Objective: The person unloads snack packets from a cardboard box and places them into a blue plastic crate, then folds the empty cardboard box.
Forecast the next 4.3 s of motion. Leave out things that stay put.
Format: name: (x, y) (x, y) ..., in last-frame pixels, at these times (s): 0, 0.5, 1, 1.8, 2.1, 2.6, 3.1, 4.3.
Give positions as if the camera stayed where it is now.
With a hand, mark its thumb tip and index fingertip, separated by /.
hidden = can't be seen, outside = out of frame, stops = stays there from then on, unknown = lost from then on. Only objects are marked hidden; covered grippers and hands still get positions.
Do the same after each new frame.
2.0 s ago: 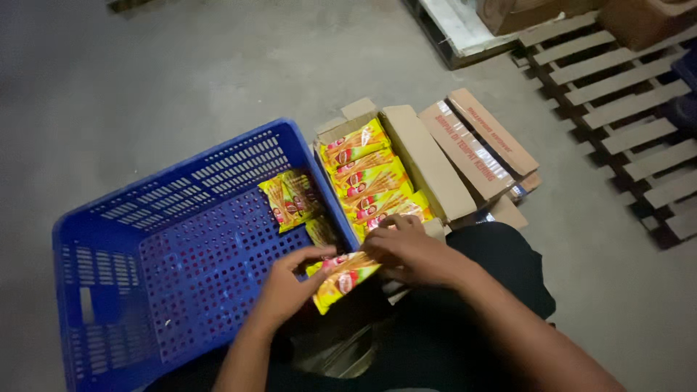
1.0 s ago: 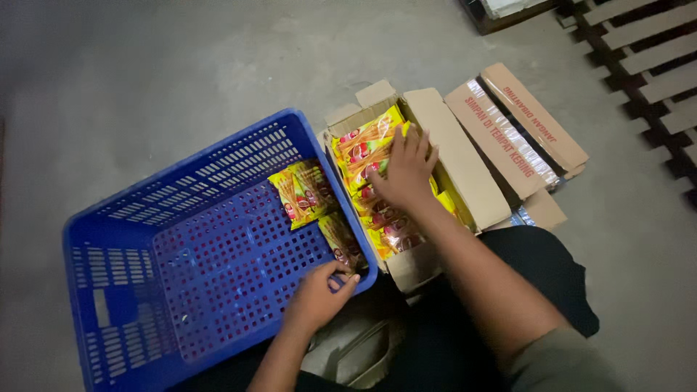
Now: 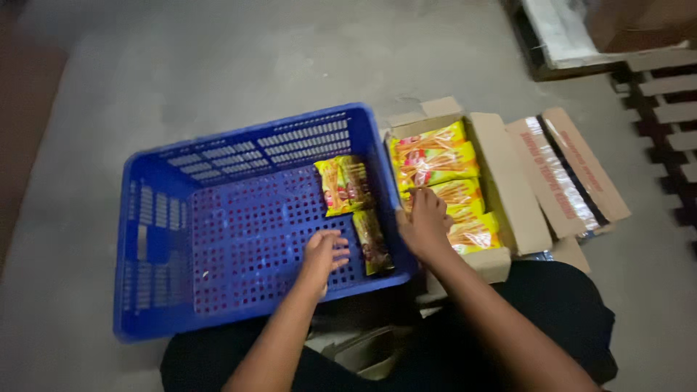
yellow snack packet: (333, 186) (333, 186) (333, 190) (306, 204) (324, 225) (391, 288) (475, 223) (435, 194)
left hand: (335, 237)/(339, 234) (330, 207)/(329, 206) (333, 215)/(329, 199) (307, 223)/(292, 219) (305, 260)/(299, 234) (369, 311)/(381, 276) (407, 298)/(400, 267) (397, 267)/(396, 270)
right hand: (399, 212)/(410, 195) (399, 219)/(404, 202) (401, 218)/(405, 202) (401, 221)/(409, 207) (398, 225)/(405, 200) (420, 307)/(404, 262) (508, 244)/(503, 208) (409, 208)/(458, 177)

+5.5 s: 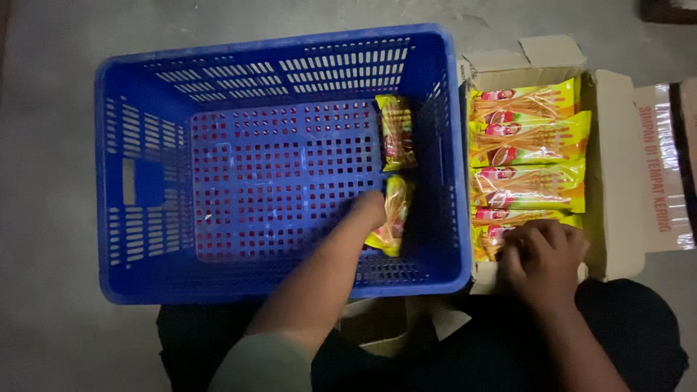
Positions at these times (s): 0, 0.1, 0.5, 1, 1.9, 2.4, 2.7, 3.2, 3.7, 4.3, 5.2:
yellow snack packet: (391, 216) (388, 211) (384, 213) (394, 214) (558, 265) (531, 232) (525, 226) (521, 220) (534, 213) stops
left hand: (380, 215)/(381, 214) (363, 219)/(369, 211) (357, 215)/(364, 187) (371, 240)/(363, 211) (484, 319)/(494, 266) (498, 322)/(502, 251) (513, 307)/(505, 241) (509, 288)/(500, 236) (404, 202)/(402, 200) (403, 151)/(392, 150) (380, 162)/(370, 142)
right hand: (510, 245)/(508, 237) (512, 243)/(507, 239) (514, 243)/(508, 235) (516, 247)/(515, 243) (609, 303)/(615, 269) (543, 259)/(595, 212) (508, 249)/(579, 212) (512, 249)/(577, 206) (490, 265)/(486, 243) (473, 258)/(473, 232) (473, 257)/(473, 227)

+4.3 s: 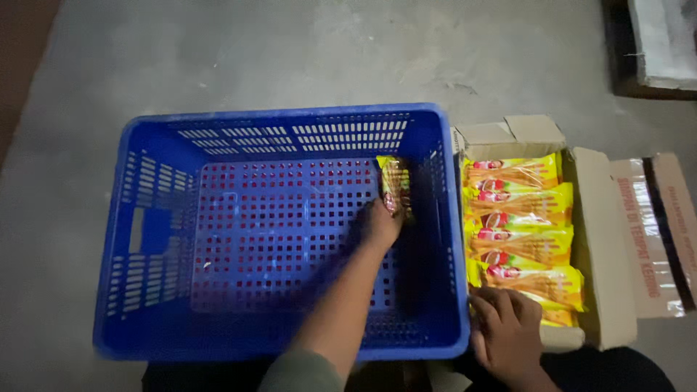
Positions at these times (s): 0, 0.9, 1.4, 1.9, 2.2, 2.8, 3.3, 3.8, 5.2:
yellow snack packet: (395, 188) (388, 191) (422, 228) (535, 340) (520, 314) (503, 297) (502, 290) (489, 283) (500, 272)
cardboard box with red lettering: (530, 240) (530, 240) (530, 240) (530, 240) (530, 240) (530, 240) (530, 240) (530, 240) (553, 279)
left hand: (402, 210)/(391, 208) (380, 220)/(371, 201) (390, 275)/(402, 229) outside/(552, 375) (505, 381)/(521, 356) (509, 334)/(506, 330) (523, 293)/(521, 282) (529, 223)/(530, 188) outside/(549, 388)
right hand: (472, 323)/(470, 296) (471, 322)/(470, 292) (485, 328)/(487, 305) outside/(599, 356) (570, 356)/(571, 329) (527, 336)/(542, 290) (524, 329)/(547, 278) (507, 306)/(544, 256) (617, 386)/(633, 372)

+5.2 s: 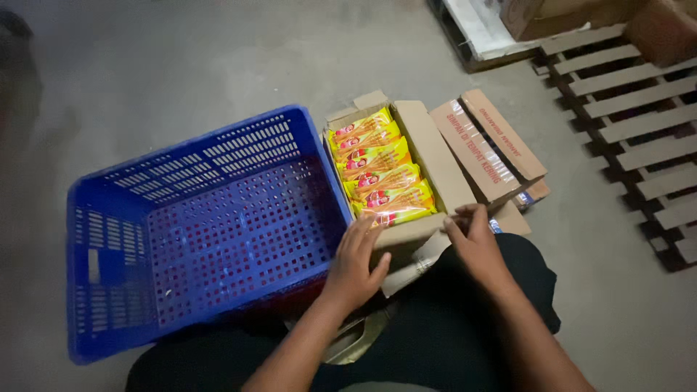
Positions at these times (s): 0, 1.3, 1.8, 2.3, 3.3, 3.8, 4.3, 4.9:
cardboard box with red lettering: (390, 174) (385, 161) (385, 154) (382, 164) (390, 164) (398, 159) (378, 170) (371, 170)
left hand: (388, 255)/(384, 226) (363, 89)/(355, 97) (368, 111)/(361, 117) (370, 150)/(365, 138) (377, 204)/(376, 184) (378, 172)/(352, 156) (379, 223)/(376, 197) (352, 224)/(349, 202)
right hand: (443, 221)/(455, 212) (394, 198)/(393, 190) (396, 190)/(394, 186) (449, 176)/(464, 161) (417, 169)/(431, 148) (427, 167)/(438, 148) (403, 176)/(403, 163) (372, 208)/(371, 187)

